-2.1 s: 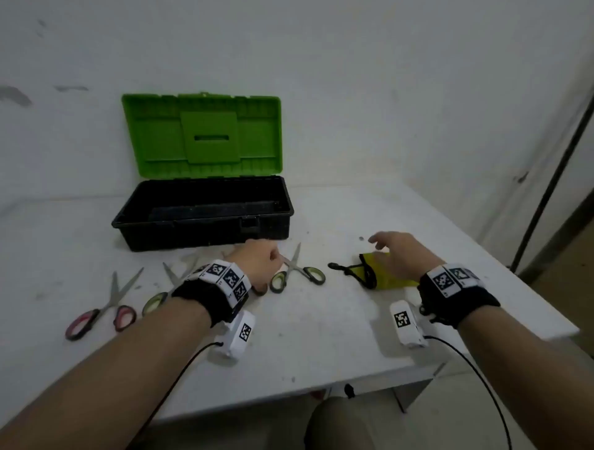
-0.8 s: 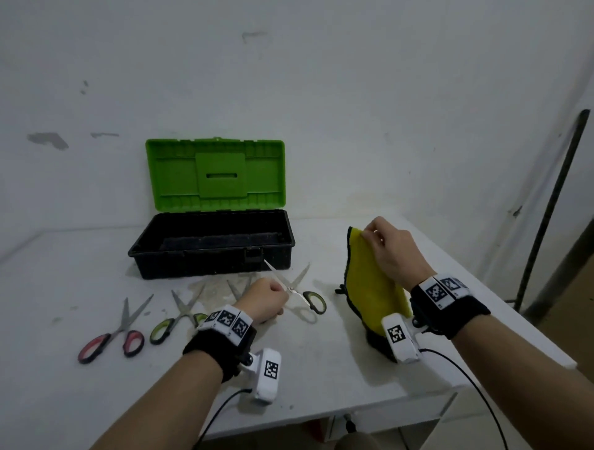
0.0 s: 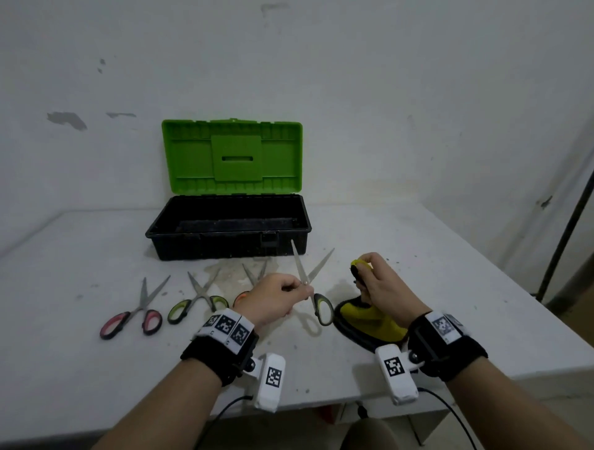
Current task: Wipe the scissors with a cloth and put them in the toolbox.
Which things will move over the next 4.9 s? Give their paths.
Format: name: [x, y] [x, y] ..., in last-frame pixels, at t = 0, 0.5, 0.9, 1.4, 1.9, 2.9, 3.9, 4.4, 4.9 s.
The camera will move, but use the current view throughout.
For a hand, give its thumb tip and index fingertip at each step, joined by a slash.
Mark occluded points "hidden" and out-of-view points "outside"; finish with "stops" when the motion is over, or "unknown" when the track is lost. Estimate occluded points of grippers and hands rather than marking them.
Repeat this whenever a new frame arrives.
green-and-black-handled scissors: [307, 284] [311, 284] [320, 289] [319, 288] [321, 287] [321, 286] [324, 291] [324, 295] [329, 288]
yellow cloth with black edging: [368, 315] [358, 311] [355, 318] [351, 323] [362, 321] [367, 318] [374, 316] [371, 318] [369, 321]
left hand: [312, 285]/[306, 299] [312, 284]/[313, 302] [322, 289]/[316, 303] [324, 291]/[313, 302] [325, 291]/[310, 300] [324, 293]/[314, 300] [329, 298]/[320, 306] [329, 301]/[316, 306] [321, 293]/[322, 290]
right hand: [357, 262]/[356, 272] [333, 275]/[340, 271] [325, 274]/[324, 274] [327, 279]/[322, 273] [341, 270]/[336, 268] [344, 271]/[338, 268] [356, 257]/[350, 262] [355, 262]/[350, 268] [349, 271]/[342, 277]

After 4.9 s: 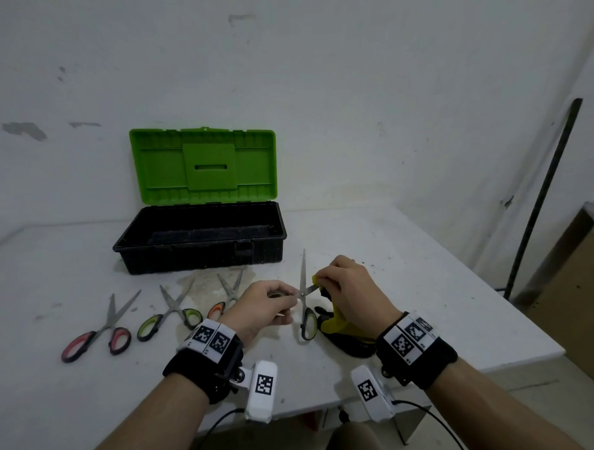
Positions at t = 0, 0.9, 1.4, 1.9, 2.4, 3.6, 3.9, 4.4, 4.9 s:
green-and-black-handled scissors: [303, 295] [291, 283] [293, 282] [291, 281] [295, 282] [298, 284] [299, 285] [296, 291] [297, 291]
yellow cloth with black edging: [342, 326] [327, 327] [340, 321] [340, 322] [335, 326] [342, 323] [358, 308] [346, 319] [324, 342]
left hand: [295, 300]/[296, 297] [291, 274]/[295, 277] [290, 272]/[292, 279] [287, 271]/[291, 278] [288, 271]/[294, 278] [292, 273]/[298, 282] [294, 275]/[297, 282] [291, 281]/[295, 291] [277, 270]/[297, 279]
right hand: [322, 277]/[316, 283] [303, 282]/[301, 285] [320, 261]/[316, 264] [319, 266]/[314, 270] [314, 272]/[311, 276] [320, 268]/[318, 272] [349, 242]/[347, 248] [334, 254]/[331, 260] [295, 282]/[298, 291]

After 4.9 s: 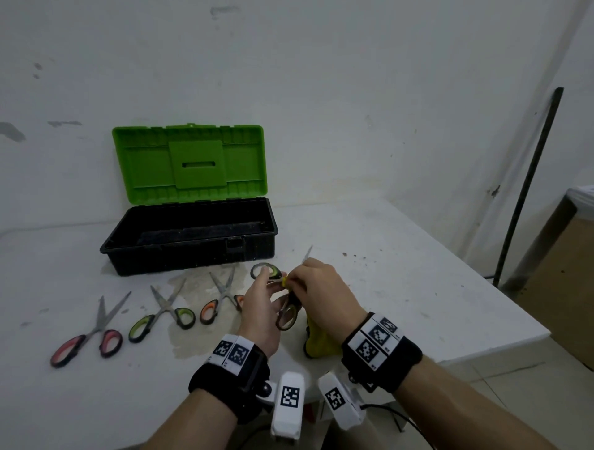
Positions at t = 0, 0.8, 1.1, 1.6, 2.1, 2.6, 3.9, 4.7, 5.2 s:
green-and-black-handled scissors: [290, 286] [291, 282] [295, 283] [295, 285] [299, 285] [301, 290] [298, 289] [303, 283] [305, 289]
yellow cloth with black edging: [318, 335] [315, 337] [318, 337] [322, 331] [318, 336] [324, 337] [335, 337] [326, 334] [337, 332]
left hand: [269, 266]/[290, 274] [274, 266]/[296, 272] [278, 268]/[298, 274] [276, 267]/[293, 274] [284, 269]/[301, 276] [282, 273]/[300, 279] [272, 268]/[292, 275] [277, 267]/[297, 272] [277, 269]/[296, 273]
right hand: [288, 277]/[291, 286] [289, 281]/[288, 290] [302, 275]/[300, 283] [307, 273]/[305, 280] [300, 280]/[298, 286] [304, 282]/[303, 288] [308, 290]/[303, 292] [316, 282]/[312, 285] [324, 268]/[321, 273]

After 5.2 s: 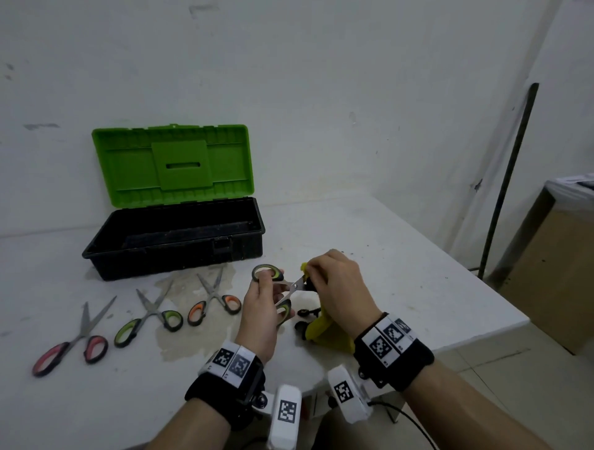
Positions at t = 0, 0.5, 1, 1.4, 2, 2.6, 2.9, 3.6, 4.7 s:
green-and-black-handled scissors: [291, 286] [287, 287] [283, 286] [280, 285] [281, 290] [295, 299] stops
yellow cloth with black edging: [324, 328] [313, 330] [331, 322] [334, 315] [336, 317] [331, 324] [329, 327] [343, 317] [336, 329]
left hand: [263, 268]/[282, 271] [262, 268]/[281, 271] [275, 275]/[284, 285] [270, 289]/[272, 285] [275, 292]/[276, 290] [295, 296]/[287, 301] [302, 298]/[292, 306] stops
right hand: [309, 265]/[307, 270] [299, 279]/[297, 283] [318, 260]/[314, 265] [332, 254]/[328, 261] [324, 273]/[314, 267] [309, 290]/[303, 281] [301, 291]/[299, 291] [326, 260]/[325, 268] [311, 279]/[309, 283]

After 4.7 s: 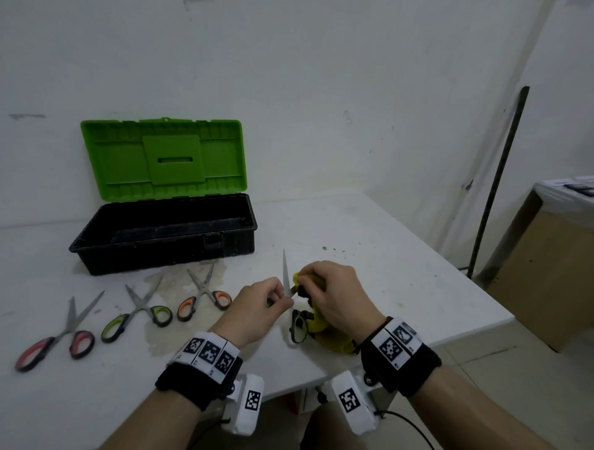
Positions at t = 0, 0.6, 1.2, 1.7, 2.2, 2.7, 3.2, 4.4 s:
green-and-black-handled scissors: [290, 296] [288, 292] [256, 282] [258, 282] [256, 287] [259, 276] [254, 277] [229, 265]
yellow cloth with black edging: [326, 326] [322, 324] [305, 308] [301, 312] [305, 311] [299, 319] [295, 318] [271, 321]
left hand: [293, 297]/[282, 304] [291, 292]/[279, 299] [259, 282]/[247, 289] [261, 283]/[251, 289] [255, 291]/[249, 294] [251, 277]/[244, 270] [248, 275]/[242, 266] [223, 261]/[229, 270]
right hand: [302, 276]/[299, 280] [296, 276]/[294, 280] [283, 249]/[281, 254] [276, 252]/[274, 257] [284, 253]/[282, 260] [278, 261]/[276, 266] [274, 258]/[273, 260] [245, 266]/[242, 265]

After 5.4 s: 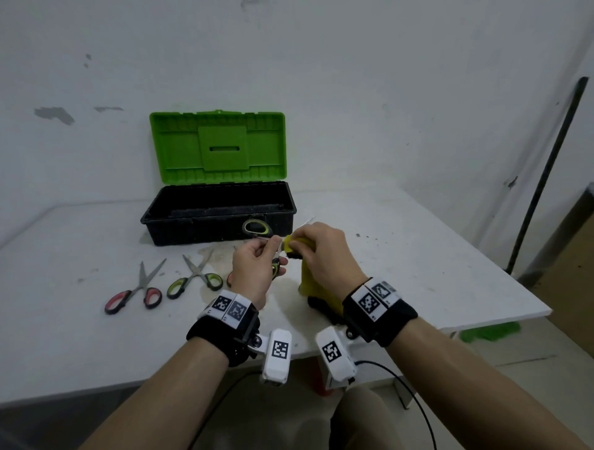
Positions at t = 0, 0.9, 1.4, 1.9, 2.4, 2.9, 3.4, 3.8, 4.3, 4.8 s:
green-and-black-handled scissors: [279, 241] [282, 245] [284, 243] [281, 245] [281, 250] [288, 254] [290, 253] [290, 256] stops
yellow cloth with black edging: [316, 286] [318, 280] [315, 280] [312, 283] [316, 296] [316, 302] [312, 301] [317, 304] [326, 306] [325, 304]
left hand: [276, 236]/[281, 246] [278, 239]/[284, 250] [282, 237]/[289, 247] [279, 238]/[287, 248] [263, 236]/[280, 241] [272, 236]/[287, 243] [274, 237]/[292, 243] [274, 238]/[290, 243] [274, 241]/[288, 248] [278, 239]/[295, 245]
right hand: [295, 240]/[292, 240] [300, 238]/[298, 240] [298, 241]/[295, 242] [295, 239]/[293, 240] [294, 240]/[292, 241] [295, 245]/[294, 247] [290, 245]/[291, 251] [295, 248]/[295, 250] [302, 266]/[298, 269] [301, 252]/[299, 255]

